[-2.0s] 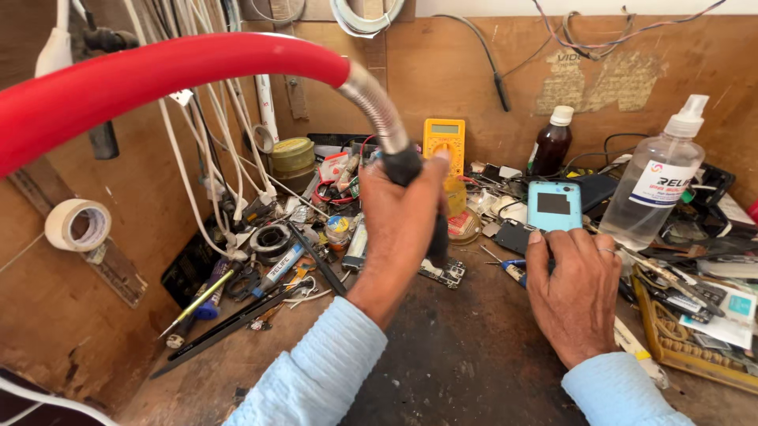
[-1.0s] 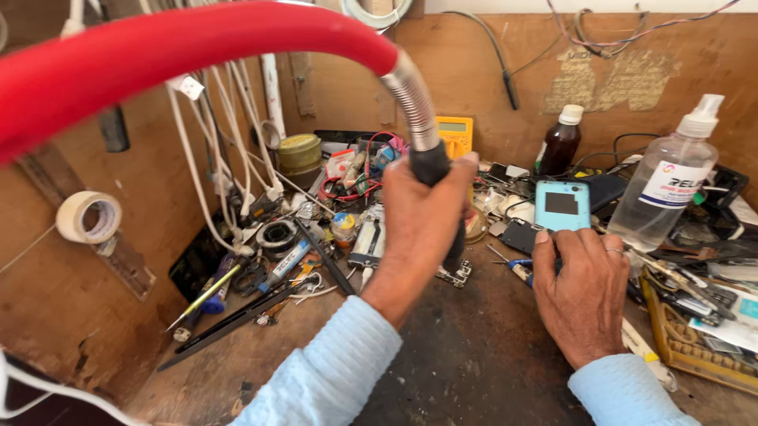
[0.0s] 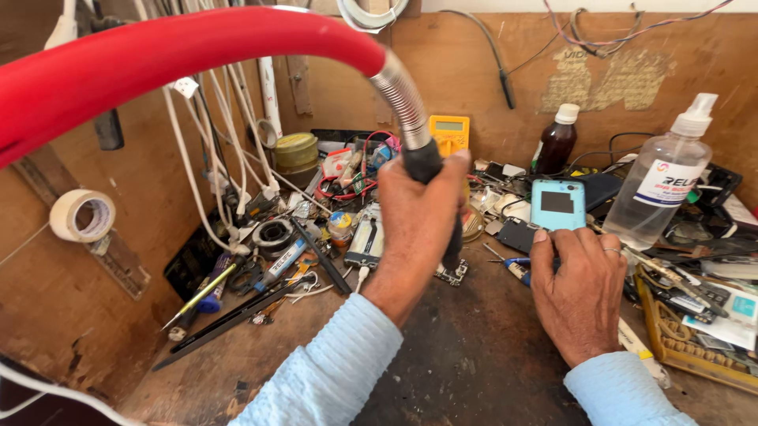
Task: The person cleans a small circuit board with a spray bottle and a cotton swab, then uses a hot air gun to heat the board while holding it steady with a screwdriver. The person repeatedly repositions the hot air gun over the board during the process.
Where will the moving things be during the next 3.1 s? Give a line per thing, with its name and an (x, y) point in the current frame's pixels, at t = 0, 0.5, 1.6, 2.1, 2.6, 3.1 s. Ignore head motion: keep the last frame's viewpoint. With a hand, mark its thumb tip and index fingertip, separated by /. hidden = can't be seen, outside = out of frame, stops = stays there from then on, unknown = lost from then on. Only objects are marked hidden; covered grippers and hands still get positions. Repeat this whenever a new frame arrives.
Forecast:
hot air gun with red hose: (423, 163) (421, 159) (421, 160) (410, 157) stops
left hand: (466, 154)/(462, 181) (460, 151)/(456, 177) (454, 146)/(451, 172) (454, 144)/(451, 169) (456, 139)/(451, 169) (452, 147)/(450, 175)

